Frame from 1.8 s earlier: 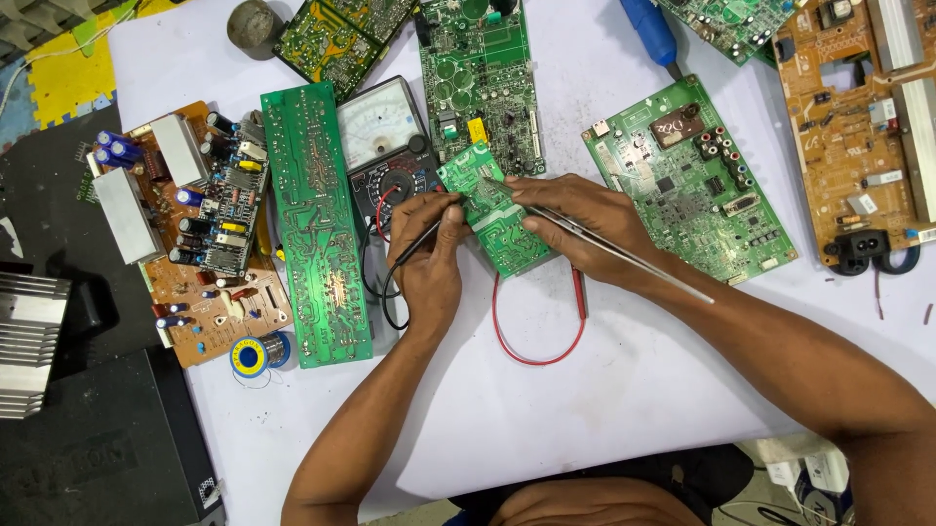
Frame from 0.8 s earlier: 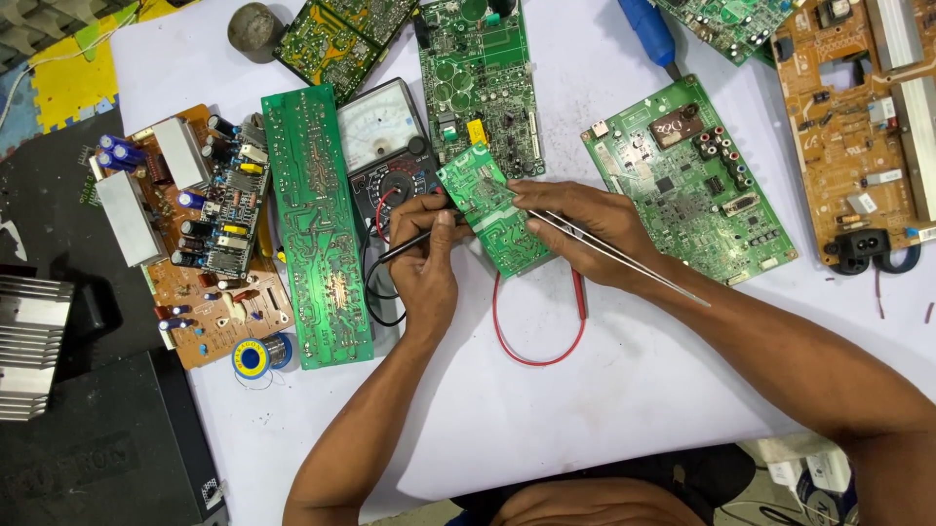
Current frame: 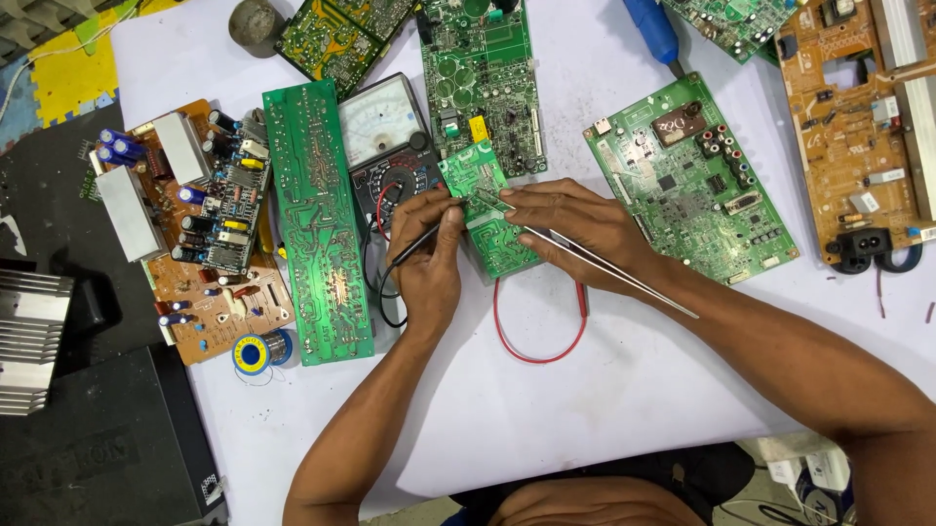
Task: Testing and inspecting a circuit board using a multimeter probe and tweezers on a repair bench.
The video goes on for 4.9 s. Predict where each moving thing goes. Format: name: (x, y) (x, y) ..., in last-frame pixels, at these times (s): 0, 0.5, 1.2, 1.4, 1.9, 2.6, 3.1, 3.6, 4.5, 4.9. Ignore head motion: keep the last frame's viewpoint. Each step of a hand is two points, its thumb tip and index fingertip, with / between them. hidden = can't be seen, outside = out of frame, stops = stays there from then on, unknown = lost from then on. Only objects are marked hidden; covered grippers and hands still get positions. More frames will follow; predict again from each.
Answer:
long metal tweezers: (589, 256) (595, 256) (602, 245) (605, 242) (587, 250) (600, 247) (600, 248) (596, 245) (591, 255) (583, 258)
right hand: (518, 236)/(504, 218) (525, 227)/(514, 217) (526, 213)/(514, 197) (528, 214)/(517, 197) (520, 224)/(509, 209) (529, 221)/(522, 211) (524, 227)/(518, 212) (521, 225)/(512, 210) (519, 227)/(513, 217) (519, 226)/(511, 218)

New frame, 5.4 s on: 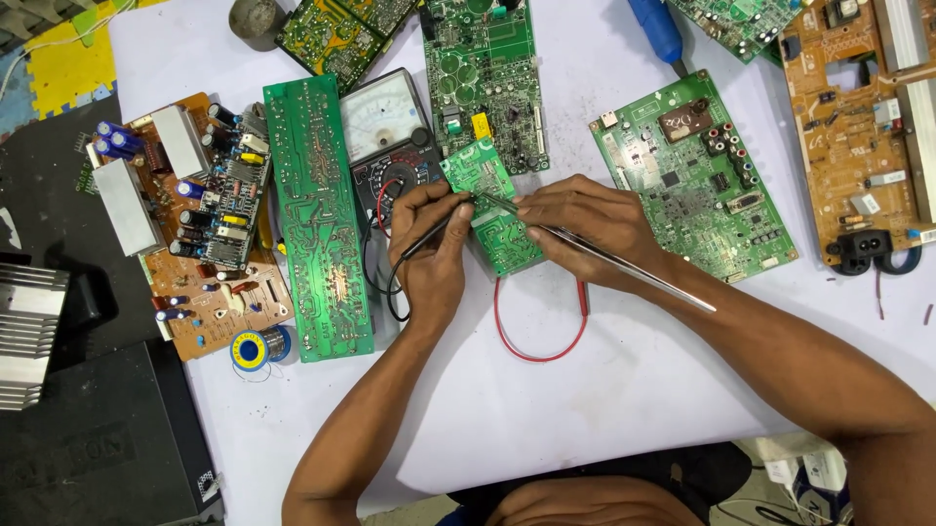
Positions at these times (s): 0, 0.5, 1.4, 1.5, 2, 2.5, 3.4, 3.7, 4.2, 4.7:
long metal tweezers: (598, 250) (595, 246) (603, 248) (594, 250) (585, 264) (584, 260) (584, 262) (586, 257) (590, 253) (587, 246)
black multimeter probe: (429, 232) (424, 231) (420, 235) (414, 233) (415, 235) (411, 236) stops
left hand: (465, 207)/(464, 194) (463, 203)/(460, 191) (462, 209)/(463, 201) (453, 203)/(455, 193) (454, 204)/(456, 196) (448, 203)/(453, 204) (435, 204)/(443, 199) (444, 205)/(454, 212) stops

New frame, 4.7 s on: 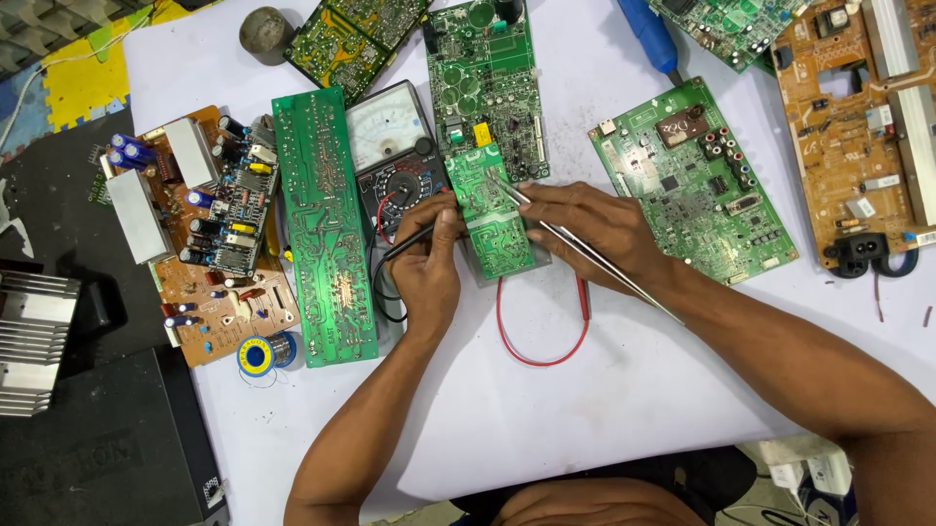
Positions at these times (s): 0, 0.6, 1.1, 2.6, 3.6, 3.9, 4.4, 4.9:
black multimeter probe: (411, 241) (412, 240) (417, 243) (411, 241) (421, 239) (430, 239) (417, 240) (413, 240)
left hand: (448, 214)/(459, 219) (452, 215)/(462, 222) (458, 218)/(464, 222) (452, 214)/(462, 219) (459, 212)/(460, 209) (468, 215)/(462, 206) (451, 212)/(451, 206) (453, 213)/(459, 219)

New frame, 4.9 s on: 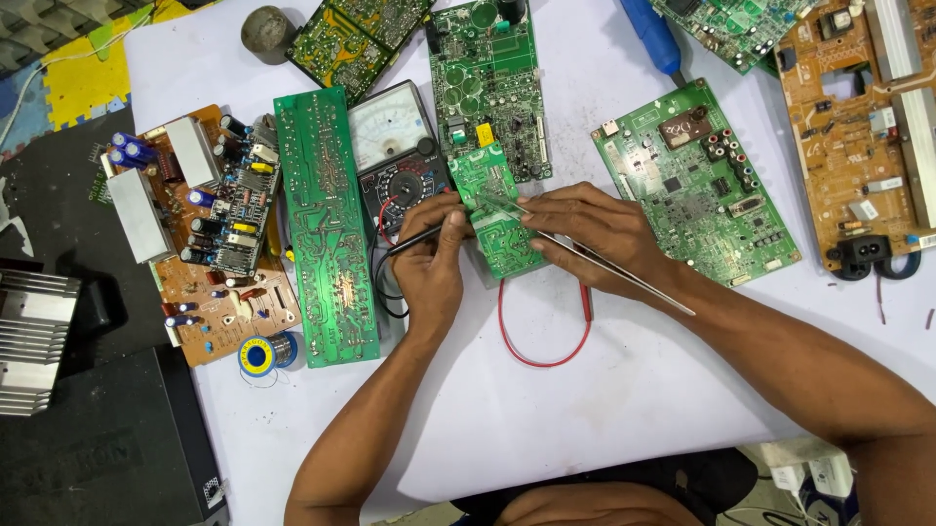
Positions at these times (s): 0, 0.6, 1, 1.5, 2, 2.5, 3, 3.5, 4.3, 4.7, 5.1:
long metal tweezers: (588, 254) (592, 252) (592, 250) (605, 259) (592, 253) (604, 254) (594, 253) (592, 262) (601, 257) (601, 255) (586, 274)
black multimeter probe: (417, 240) (420, 236) (417, 236) (430, 234) (427, 236) (427, 234) (430, 235) (430, 237) (433, 236) (443, 237) (432, 236)
left hand: (457, 213)/(464, 219) (465, 214)/(469, 216) (458, 210)/(462, 210) (470, 210)/(467, 199) (465, 209)/(461, 198) (464, 208)/(461, 197) (469, 209)/(461, 198) (471, 211)/(463, 200) (472, 211)/(467, 198) (482, 214)/(476, 203) (472, 213)/(470, 199)
right hand: (529, 239)/(521, 226) (535, 239)/(527, 221) (535, 235)/(524, 220) (540, 237)/(535, 227) (540, 227)/(533, 221) (544, 226)/(541, 218) (540, 231)/(532, 225) (541, 236)/(536, 235) (544, 223)/(542, 218) (545, 220)/(543, 217) (535, 245)/(533, 245)

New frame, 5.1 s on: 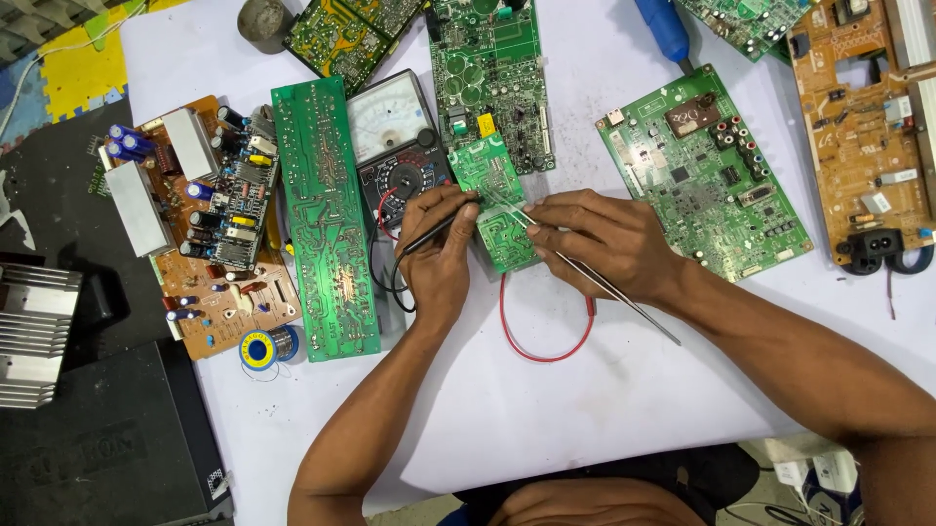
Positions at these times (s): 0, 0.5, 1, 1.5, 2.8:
right hand: (536, 241)/(534, 241) (542, 237)/(542, 237) (549, 226)/(546, 227) (538, 237)/(541, 235) (542, 234)/(537, 232)

